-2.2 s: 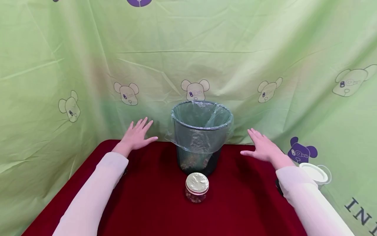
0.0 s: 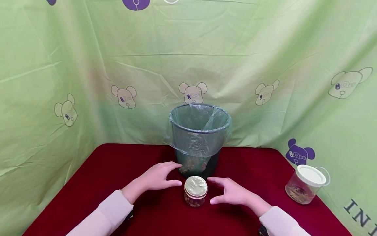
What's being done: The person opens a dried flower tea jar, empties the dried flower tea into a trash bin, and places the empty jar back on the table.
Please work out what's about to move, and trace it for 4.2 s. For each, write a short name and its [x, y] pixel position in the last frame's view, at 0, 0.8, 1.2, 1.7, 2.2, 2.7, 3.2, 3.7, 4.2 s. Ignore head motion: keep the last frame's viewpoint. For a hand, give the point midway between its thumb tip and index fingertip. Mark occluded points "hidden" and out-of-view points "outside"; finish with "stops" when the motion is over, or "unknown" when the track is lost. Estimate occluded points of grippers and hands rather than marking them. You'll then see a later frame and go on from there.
left hand: [185, 175] [198, 187] [198, 187] [199, 188] [199, 190] [199, 193] [199, 193] [196, 188] [197, 190]
right hand: [213, 191] [203, 194] [202, 194] stops

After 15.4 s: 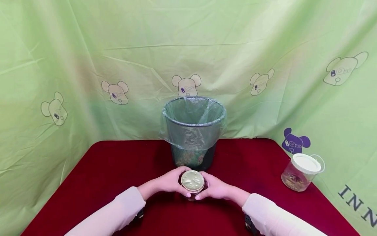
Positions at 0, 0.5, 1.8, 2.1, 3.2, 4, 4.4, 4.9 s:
round gold metal lid: [193, 181] [192, 181] [192, 180] [192, 181] [192, 178] [174, 166] [168, 168] [168, 177]
left hand: [195, 185] [196, 187] [196, 185] [196, 185] [197, 182] [178, 169] [173, 172] [172, 180]

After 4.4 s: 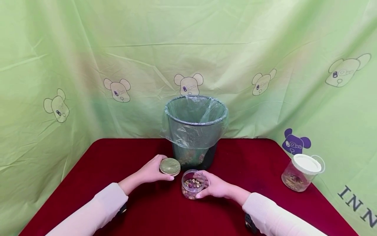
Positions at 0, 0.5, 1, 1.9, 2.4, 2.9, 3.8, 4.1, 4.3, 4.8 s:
round gold metal lid: [170, 167] [170, 175] [170, 176] stops
left hand: [174, 170] [173, 178] [173, 180] [173, 182] [174, 178] [173, 144] [170, 105] [172, 105] [172, 106] [174, 108]

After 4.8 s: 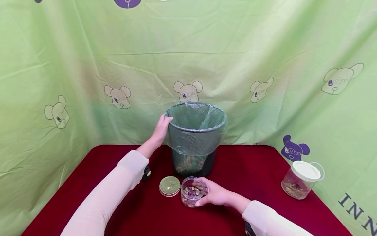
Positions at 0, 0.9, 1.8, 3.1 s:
small clear flower tea jar: [193, 192] [200, 187] [232, 156] [235, 101]
right hand: [198, 194] [206, 190] [240, 157] [240, 102]

